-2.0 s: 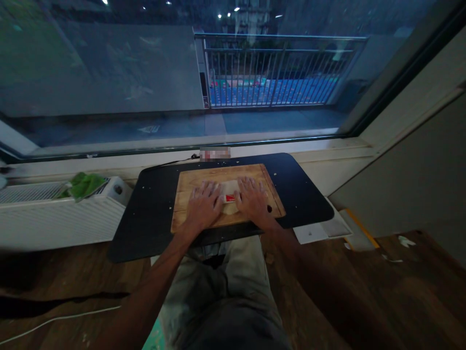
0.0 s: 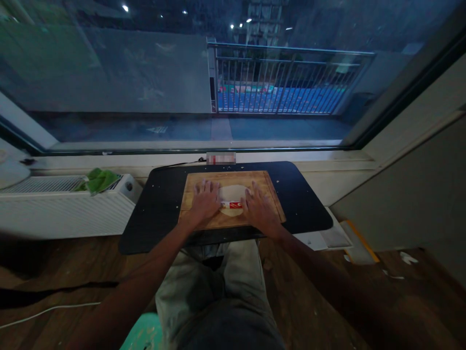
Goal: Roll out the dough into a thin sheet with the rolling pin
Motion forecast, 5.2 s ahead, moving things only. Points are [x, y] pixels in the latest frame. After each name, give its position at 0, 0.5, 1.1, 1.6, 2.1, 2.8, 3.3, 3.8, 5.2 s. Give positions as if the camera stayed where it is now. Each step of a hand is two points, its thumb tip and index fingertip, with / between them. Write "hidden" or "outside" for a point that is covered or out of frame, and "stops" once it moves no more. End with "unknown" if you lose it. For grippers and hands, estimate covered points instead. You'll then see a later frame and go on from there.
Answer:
left hand: [217, 194]/[218, 184] [218, 199]/[217, 186] [220, 187]/[219, 175] [220, 176]/[217, 166] [218, 189]/[217, 176] [217, 203]/[216, 188] [217, 194]/[215, 181] [219, 175]/[217, 164] [222, 199]/[217, 189]

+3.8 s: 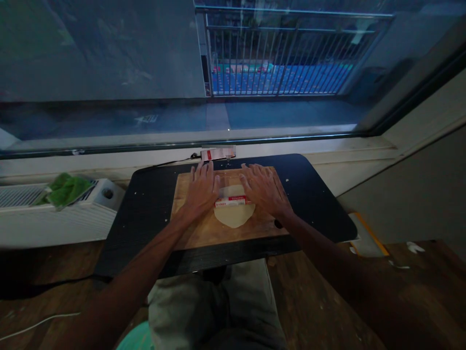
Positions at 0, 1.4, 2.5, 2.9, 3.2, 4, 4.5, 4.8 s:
wooden rolling pin with red and white label: [233, 201] [237, 216] [229, 188] [230, 196] [233, 201] [231, 190] [230, 184] [228, 177]
left hand: [216, 176]/[213, 161] [221, 205]/[215, 192] [212, 165]/[211, 163] [214, 176]/[211, 177] [215, 190]/[213, 186] [217, 178]/[214, 174] [217, 171]/[215, 173] [217, 164]/[212, 170]
right hand: [243, 176]/[242, 166] [248, 200]/[250, 188] [239, 164]/[243, 163] [242, 172]/[246, 173] [245, 188]/[243, 178] [241, 174]/[242, 172] [237, 165]/[241, 168] [235, 160]/[242, 167]

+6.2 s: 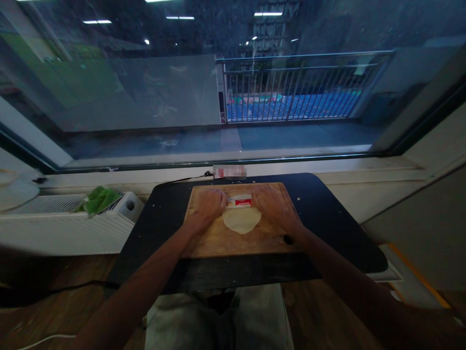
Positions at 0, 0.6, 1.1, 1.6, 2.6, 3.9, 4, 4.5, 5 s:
wooden rolling pin with red and white label: [239, 203] [240, 204] [240, 218] [239, 212] [237, 197] [239, 213] [238, 210] [237, 204] [239, 203]
left hand: [223, 194]/[220, 200] [225, 193]/[221, 201] [223, 206]/[219, 214] [223, 200]/[218, 209] [221, 187]/[217, 194] [223, 201]/[220, 207] [223, 200]/[219, 204] [226, 190]/[220, 191] [232, 193]/[222, 195]
right hand: [255, 194]/[253, 193] [255, 195]/[252, 193] [257, 207]/[255, 206] [256, 203]/[254, 202] [254, 190]/[250, 187] [258, 202]/[252, 199] [257, 201]/[252, 198] [247, 190]/[246, 182] [244, 190]/[248, 189]

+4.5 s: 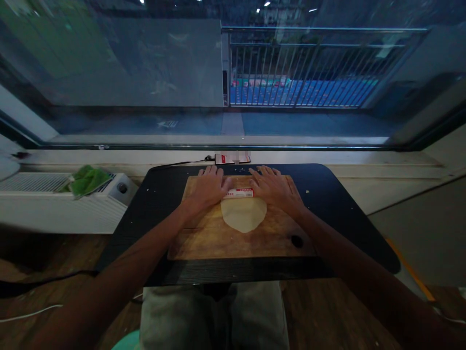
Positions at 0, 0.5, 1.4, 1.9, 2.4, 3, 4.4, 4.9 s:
wooden rolling pin with red and white label: [240, 193] [241, 193] [242, 186] [242, 184] [241, 185] [247, 211] [244, 217] [244, 228]
left hand: [228, 178]/[222, 178] [234, 181]/[223, 183] [235, 176]/[225, 180] [235, 174]/[225, 177] [233, 174]/[226, 177] [235, 215]/[238, 202] [225, 206]/[222, 189] [225, 226]/[222, 204]
right hand: [251, 179]/[251, 170] [248, 179]/[252, 178] [249, 173]/[251, 175] [247, 171]/[251, 174] [247, 173]/[251, 174] [258, 213]/[257, 197] [264, 207]/[261, 184] [264, 225]/[263, 203]

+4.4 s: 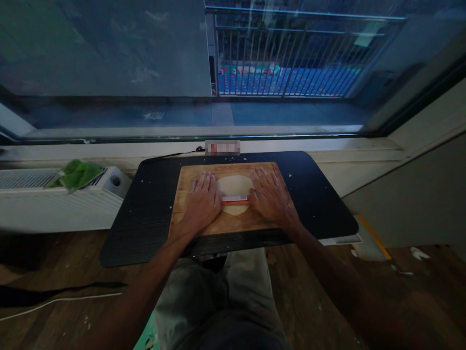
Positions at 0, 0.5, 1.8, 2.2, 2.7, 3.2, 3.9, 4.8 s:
wooden rolling pin with red and white label: [235, 199] [235, 208] [232, 185] [231, 178] [233, 188] [234, 196] [238, 192] [240, 196]
left hand: [218, 191]/[215, 176] [219, 208]/[215, 189] [218, 167]/[214, 154] [218, 153]/[217, 145] [218, 169]/[212, 159] [217, 185]/[213, 172] [222, 180]/[218, 170] [225, 179]/[221, 169]
right hand: [253, 190]/[250, 170] [253, 204]/[252, 186] [240, 160]/[241, 152] [243, 148]/[241, 146] [243, 167]/[243, 157] [245, 187]/[247, 174] [247, 175]/[246, 164] [255, 193]/[251, 178]

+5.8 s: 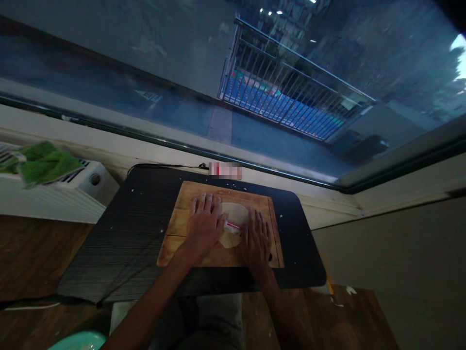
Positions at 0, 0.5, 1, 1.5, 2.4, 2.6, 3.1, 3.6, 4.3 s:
wooden rolling pin with red and white label: [233, 227] [227, 212] [224, 219] [221, 220] [227, 217] [227, 216] [226, 219] [227, 210] [229, 216]
left hand: [223, 213]/[220, 198] [213, 212]/[212, 196] [211, 206]/[210, 192] [208, 206]/[209, 192] [215, 193]/[217, 182] [212, 200]/[212, 189] [213, 201]/[212, 189] [219, 187]/[217, 177] [213, 203]/[212, 192]
right hand: [246, 227]/[247, 208] [239, 192]/[244, 179] [240, 216]/[245, 199] [240, 213]/[243, 201] [250, 217]/[249, 203] [250, 215]/[249, 202] [249, 217]/[249, 204] [253, 201]/[253, 190] [251, 213]/[251, 204]

